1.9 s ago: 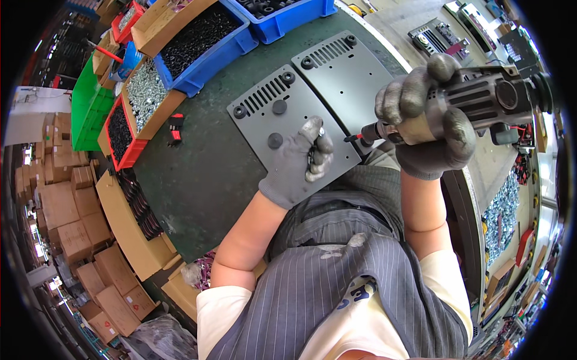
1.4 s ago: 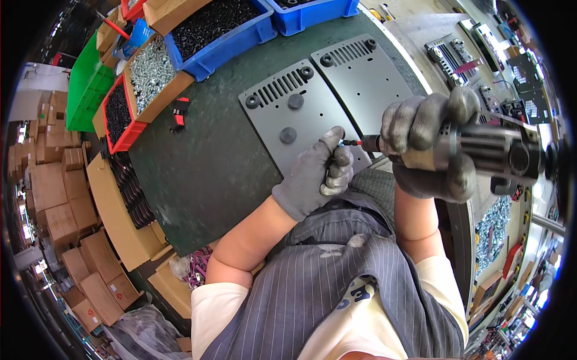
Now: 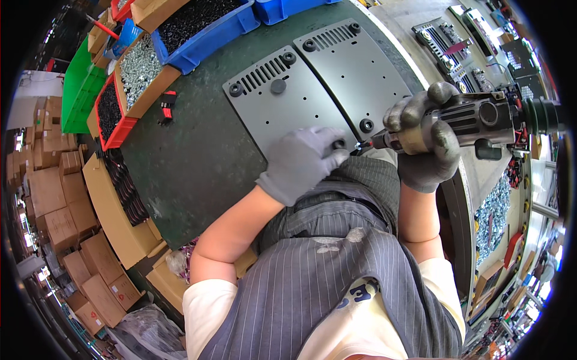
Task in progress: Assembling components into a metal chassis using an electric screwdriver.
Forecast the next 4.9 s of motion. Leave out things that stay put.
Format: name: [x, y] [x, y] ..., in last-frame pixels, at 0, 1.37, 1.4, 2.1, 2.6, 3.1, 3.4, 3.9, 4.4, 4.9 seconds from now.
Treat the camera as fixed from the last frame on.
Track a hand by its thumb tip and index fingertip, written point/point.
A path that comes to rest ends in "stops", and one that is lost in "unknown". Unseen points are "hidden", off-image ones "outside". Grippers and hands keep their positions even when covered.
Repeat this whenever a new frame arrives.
pneumatic screwdriver: [442, 128] [441, 113] [441, 113] [426, 113] [392, 135] [320, 155] [310, 163] [301, 142] [312, 150] [292, 120]
round black rubber foot: [278, 86] [278, 86] [278, 86] [276, 119] [275, 142] hidden hidden hidden [291, 174] [291, 174]
left hand: [346, 156]/[339, 132] [317, 108]/[323, 144] [319, 108]/[324, 143] [289, 89]/[278, 80] [289, 154]/[278, 131] [301, 184]/[296, 164] [303, 185]/[294, 169] [306, 179]/[289, 169] [275, 128]/[267, 93] [180, 51]/[177, 41]
right hand: [441, 129]/[436, 84] [456, 143]/[446, 67] [455, 145]/[444, 70] [438, 121]/[420, 76] [378, 148]/[376, 92] [284, 180]/[292, 128] [277, 183]/[287, 144] [271, 178]/[268, 144] [317, 137]/[293, 106] [304, 125]/[287, 134]

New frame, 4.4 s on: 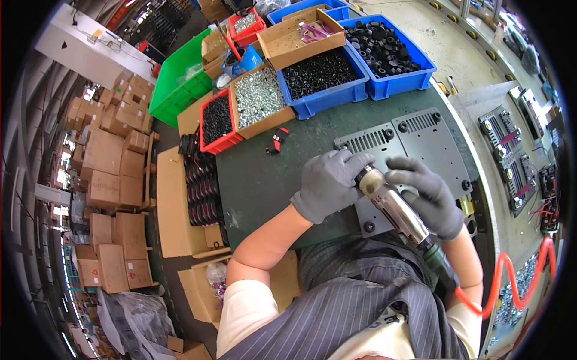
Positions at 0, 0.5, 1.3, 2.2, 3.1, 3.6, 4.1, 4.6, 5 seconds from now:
pneumatic screwdriver: [397, 209] [382, 184] [385, 184] [383, 184] [405, 228] [440, 259] [442, 274] [436, 266] [437, 263]
left hand: [372, 187]/[374, 160] [308, 100]/[304, 89] [241, 87]/[235, 80] [208, 122]/[207, 119] [336, 162]/[346, 156] [419, 185]/[428, 195] [395, 168]/[405, 162] [383, 164]/[392, 159] [388, 164]/[396, 160]
right hand: [405, 200]/[393, 175] [391, 190]/[374, 194] [395, 191]/[380, 195] [396, 192]/[381, 196] [412, 260]/[396, 228] [444, 291]/[431, 256] [439, 297]/[436, 265] [433, 286]/[431, 261] [432, 282]/[434, 257]

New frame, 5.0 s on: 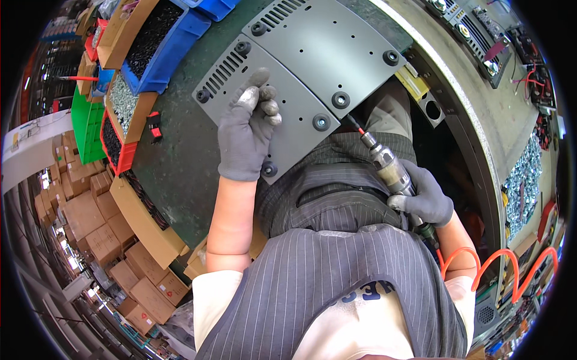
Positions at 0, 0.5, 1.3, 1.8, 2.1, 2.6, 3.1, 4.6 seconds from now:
pneumatic screwdriver: [395, 176] [396, 188] [257, 196] [279, 230] [290, 246] [313, 254] [374, 209] [345, 205]
gray L-shaped metal chassis: [282, 106] [282, 106] [282, 106] [282, 106] [282, 106] [282, 106] [257, 113] [248, 92]
left hand: [249, 88]/[264, 74] [250, 92]/[264, 80] [228, 111]/[247, 105] [232, 124]/[251, 117] [239, 128]/[256, 119] [251, 172]/[274, 168] [292, 185]/[281, 172] [253, 129]/[238, 113]
right hand: [394, 207]/[390, 166] [398, 224]/[390, 175] [329, 220]/[313, 166] [344, 228]/[318, 188] [338, 233]/[326, 177] [360, 240]/[330, 197] [391, 210]/[355, 161] [368, 229]/[355, 164]

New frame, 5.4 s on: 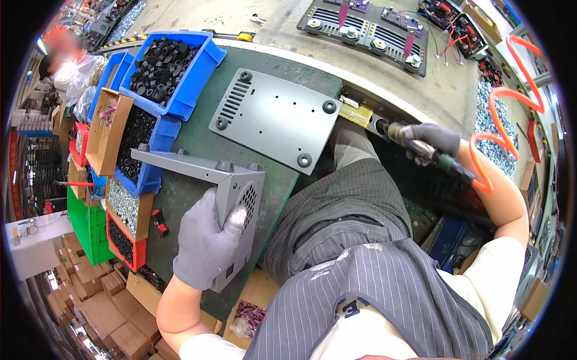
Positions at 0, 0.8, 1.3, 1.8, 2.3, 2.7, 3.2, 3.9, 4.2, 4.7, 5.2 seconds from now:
pneumatic screwdriver: [419, 147] [403, 114] stops
gray L-shaped metal chassis: [225, 180] [239, 184] [212, 204] [213, 175] [220, 183] stops
gray L-shaped metal chassis: [277, 119] [275, 123] [277, 122] [243, 109] [261, 109] stops
round black rubber foot: [225, 166] [243, 161] hidden hidden hidden hidden hidden hidden hidden hidden hidden
red rocker switch: [157, 216] [157, 216] [157, 216] [157, 216] [161, 214] [276, 240] [312, 69] [285, 60] [276, 56] hidden hidden
red rocker switch: [162, 229] [162, 229] [162, 229] [162, 229] [168, 222] hidden hidden hidden hidden hidden [243, 165]
left hand: [242, 209]/[231, 198] [248, 268]/[233, 249] [226, 259]/[194, 260] [248, 221]/[239, 213] [172, 213]/[156, 214] [282, 254]/[279, 231] [277, 237]/[299, 224] [288, 72]/[251, 81] [281, 67]/[247, 78] [145, 24]/[213, 25] [234, 209]/[214, 127]
right hand: [408, 130]/[406, 142] [319, 200]/[309, 210] [347, 141]/[341, 120] [285, 95]/[273, 73] [301, 177]/[289, 162] [287, 256]/[264, 236] [322, 87]/[313, 60] [304, 61]/[291, 32] [292, 62]/[295, 32] [211, 147]/[170, 62] [254, 193]/[210, 167]

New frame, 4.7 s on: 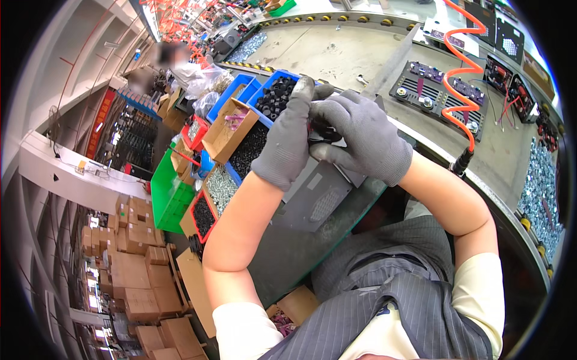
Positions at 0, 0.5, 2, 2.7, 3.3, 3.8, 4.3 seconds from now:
red rocker switch: hidden [338, 161] [318, 188] [315, 178] hidden hidden hidden
left hand: [305, 82]/[335, 91] [331, 173]/[329, 142] [321, 199]/[301, 192] [313, 193]/[299, 188] [228, 312]/[225, 315] [264, 288]/[253, 289] [249, 298]/[244, 299]
right hand: [325, 152]/[315, 105] [340, 179]/[326, 154] [340, 188]/[328, 176] [326, 181]/[329, 156] [342, 150]/[338, 127] [352, 129]/[348, 112] [352, 134]/[348, 116]

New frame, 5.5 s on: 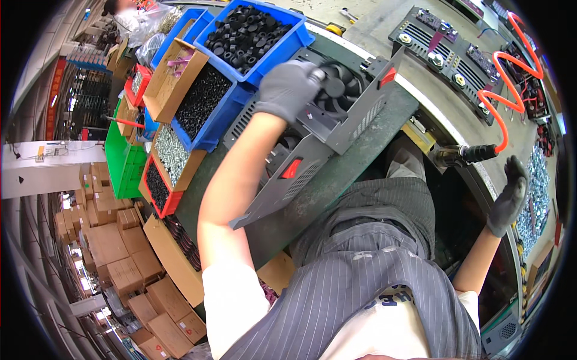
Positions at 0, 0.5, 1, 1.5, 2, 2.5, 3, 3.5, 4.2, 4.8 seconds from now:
pneumatic screwdriver: [453, 156] [453, 156] [431, 158] [427, 163] [437, 185] [364, 259] [362, 218] [398, 240] [431, 236] [442, 149]
black cooling fan: [335, 87] [339, 110] stops
handful of black screws: hidden hidden hidden [220, 99] [196, 104] [217, 162] [252, 235] [340, 189] hidden hidden
left hand: [321, 76]/[313, 77] [274, 78]/[270, 63] [235, 87]/[227, 79] [224, 101]/[228, 96] [195, 91]/[200, 83] [186, 96]/[194, 93] [245, 220]/[258, 215] [335, 169]/[354, 165] [368, 176]/[378, 174] [235, 124]/[249, 125]
right hand: [523, 182]/[518, 160] [494, 149]/[476, 137] [475, 134]/[470, 134] [457, 176]/[447, 154] [474, 180]/[460, 168] [450, 248]/[440, 216] [404, 221]/[388, 199] [408, 268]/[396, 222] [439, 261]/[408, 230] [452, 201]/[440, 155]

